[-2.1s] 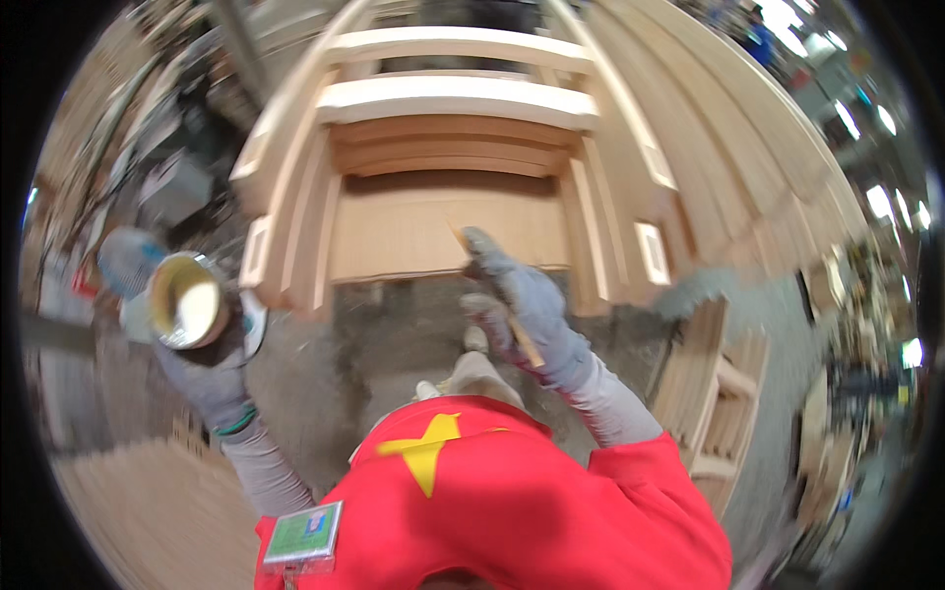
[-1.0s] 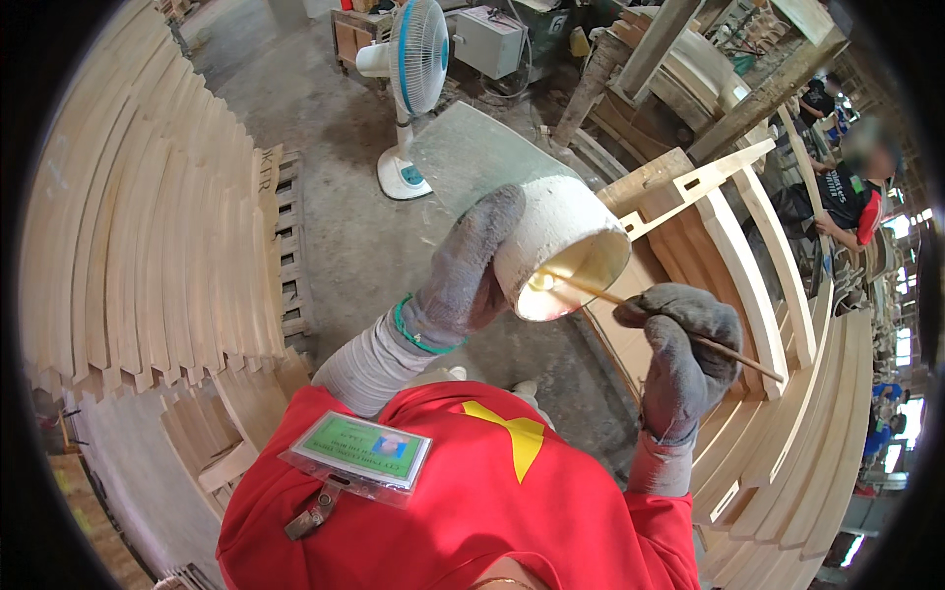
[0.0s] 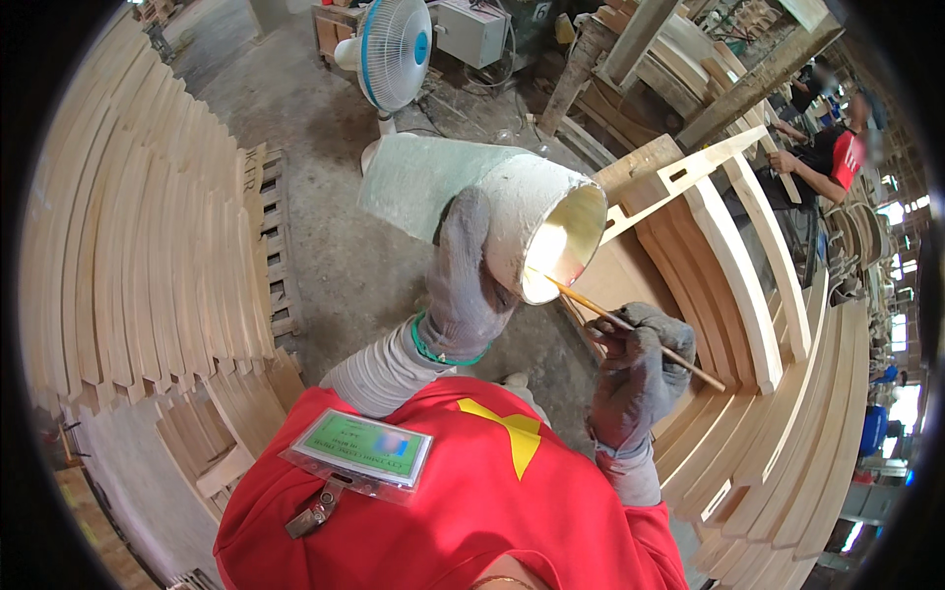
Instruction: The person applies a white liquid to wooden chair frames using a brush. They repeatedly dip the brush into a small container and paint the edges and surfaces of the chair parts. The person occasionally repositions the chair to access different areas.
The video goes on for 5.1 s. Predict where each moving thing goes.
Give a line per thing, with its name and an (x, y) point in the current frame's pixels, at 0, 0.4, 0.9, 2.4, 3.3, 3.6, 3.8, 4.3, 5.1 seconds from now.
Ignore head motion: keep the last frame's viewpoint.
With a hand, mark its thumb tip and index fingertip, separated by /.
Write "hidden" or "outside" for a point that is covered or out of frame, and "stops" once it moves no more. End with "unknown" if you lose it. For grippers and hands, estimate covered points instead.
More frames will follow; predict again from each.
white glue cup with flat scraper: (539, 229) (532, 230) (512, 246) hidden (513, 246) (510, 248) (504, 247) (486, 246) (628, 291)
thin wooden brush: (632, 330) (651, 341) (674, 200) (666, 194) (661, 198) (656, 198) (660, 196) (697, 203) (631, 473)
left hand: (478, 224)/(483, 185) (501, 240)/(495, 199) (471, 229)/(507, 204) unknown
right hand: (644, 335)/(648, 322) (674, 347)/(676, 337) (675, 181)/(666, 191) (648, 187)/(646, 188) (638, 199)/(640, 200) (628, 203)/(632, 203) (641, 199)/(645, 198) (695, 202)/(691, 187) (608, 484)/(623, 483)

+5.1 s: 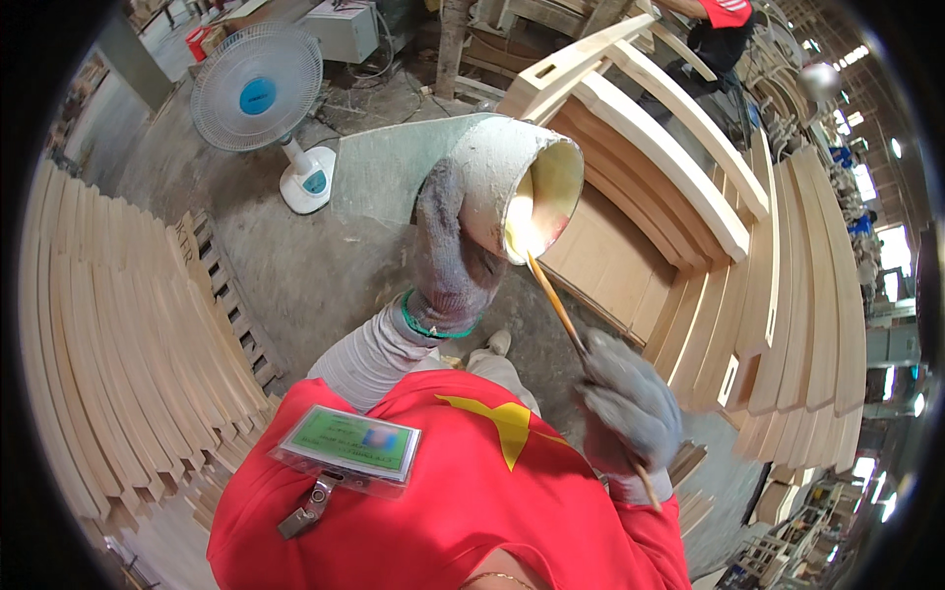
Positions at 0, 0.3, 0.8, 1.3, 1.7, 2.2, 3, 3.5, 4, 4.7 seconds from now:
white glue cup with flat scraper: (517, 189) (614, 230) (740, 283) (730, 283) (687, 263) (671, 249) (672, 234) (672, 235) (671, 230) (696, 272)
thin wooden brush: (591, 372) (675, 386) (750, 402) (780, 407) (770, 430) (773, 419) (774, 412) (772, 409) (769, 395) (756, 405)
left hand: (456, 211)/(454, 158) (531, 197)/(572, 167) (722, 252)/(736, 233) (719, 244)/(740, 256) (685, 220)/(701, 240) (670, 206)/(683, 225) (668, 194)/(683, 211) stops
right hand: (572, 392)/(583, 385) (660, 406)/(688, 403) (732, 408)/(756, 405) (790, 413)/(792, 410) (770, 418)/(765, 419) (773, 405)/(767, 407) (773, 397)/(769, 398) (769, 396)/(762, 398) (758, 382)/(754, 387) (746, 397)/(749, 393)

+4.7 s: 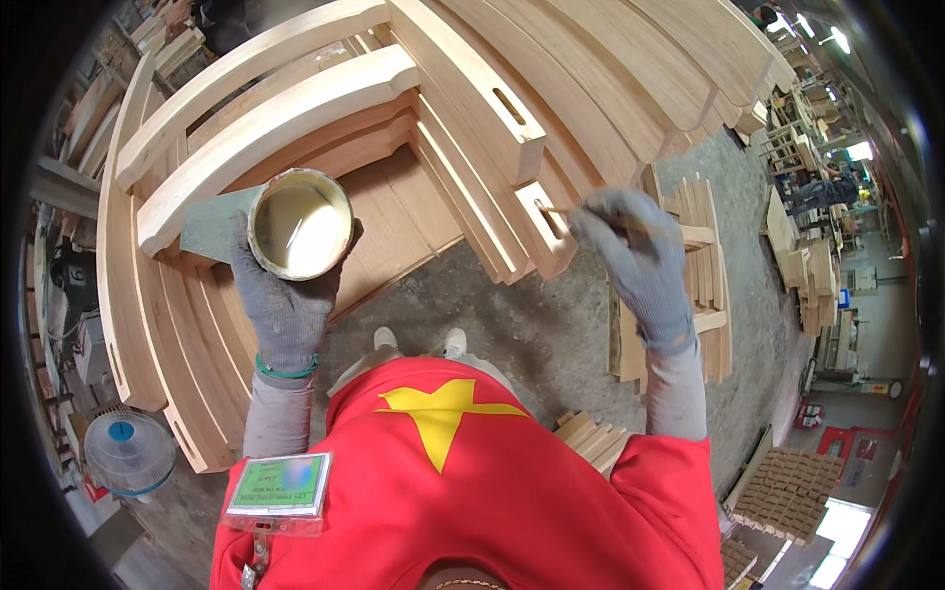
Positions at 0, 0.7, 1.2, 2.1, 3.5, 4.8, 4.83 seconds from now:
white glue cup with flat scraper: (345, 243) (421, 248) (433, 263) (391, 302) (429, 315) (436, 320) (435, 321)
thin wooden brush: (613, 220) (612, 303) (581, 305) (615, 144) (614, 141) (617, 150) (616, 150)
right hand: (588, 227)/(584, 220) (577, 321)/(617, 294) (570, 328)/(579, 321) (572, 131)/(601, 112) (574, 128)/(602, 107) (580, 135)/(604, 115) (579, 135)/(604, 115)

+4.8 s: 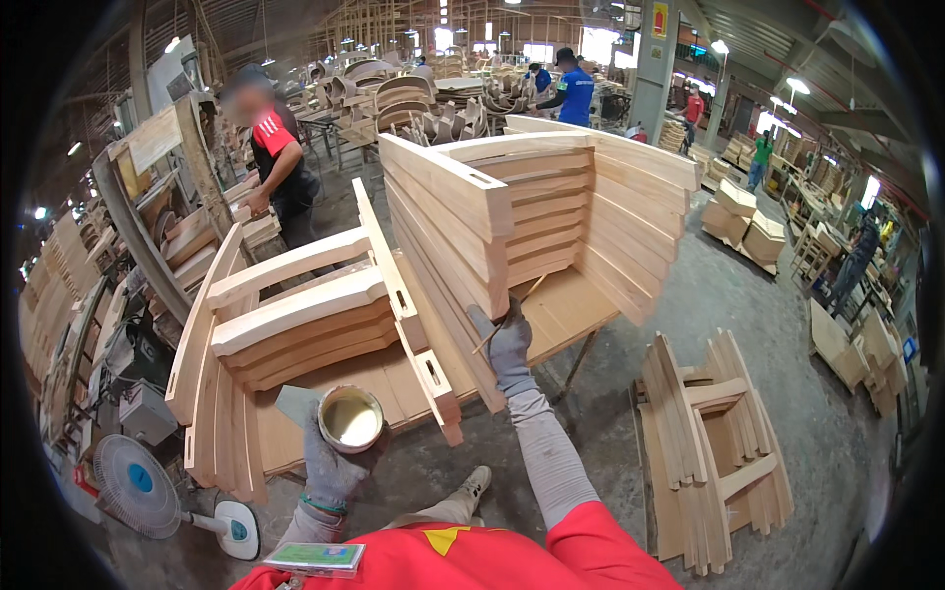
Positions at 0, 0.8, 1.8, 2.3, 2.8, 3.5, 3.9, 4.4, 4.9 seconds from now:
left hand: (315, 404)/(346, 394) (305, 405)/(335, 395) (308, 409)/(333, 397) (307, 411)/(329, 398) stops

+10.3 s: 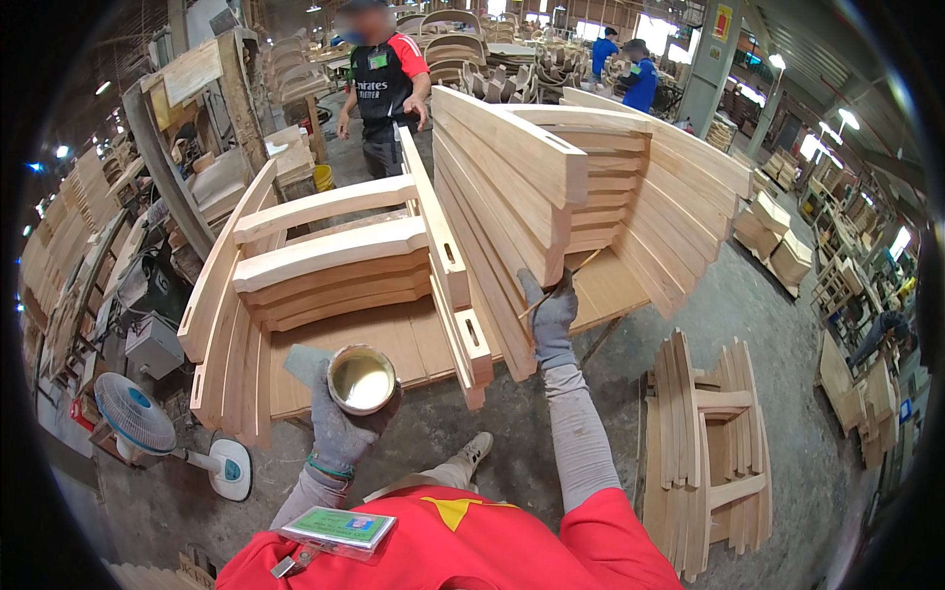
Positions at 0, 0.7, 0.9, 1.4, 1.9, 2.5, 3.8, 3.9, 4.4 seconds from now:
white glue cup with flat scraper: (360, 379) (356, 372) (349, 370) (347, 367) (315, 367) (285, 307) (348, 290) (356, 305) (306, 335)
thin wooden brush: (560, 285) (557, 285) (557, 285) (558, 284) (564, 287) (560, 391) (520, 356) (505, 347) (497, 337)
wooden chair frame with thick curved crossbar: (331, 249) (331, 249) (331, 249) (331, 249) (331, 249) (308, 251) (309, 229) (309, 229) (299, 231)
left hand: (323, 367)/(354, 355) (321, 360)/(351, 350) (324, 363)/(350, 349) (311, 358)/(344, 347) (283, 362)/(310, 345) (254, 302)/(276, 285) (310, 268)/(345, 260) (322, 284)/(358, 278) (278, 322)/(303, 310)
right hand: (519, 273)/(547, 261) (519, 273)/(548, 260) (519, 274)/(545, 264) (517, 273)/(547, 259) (526, 275)/(552, 259) (522, 373)/(561, 340) (511, 345)/(508, 334) (496, 347)/(499, 333) (475, 331)/(487, 312)

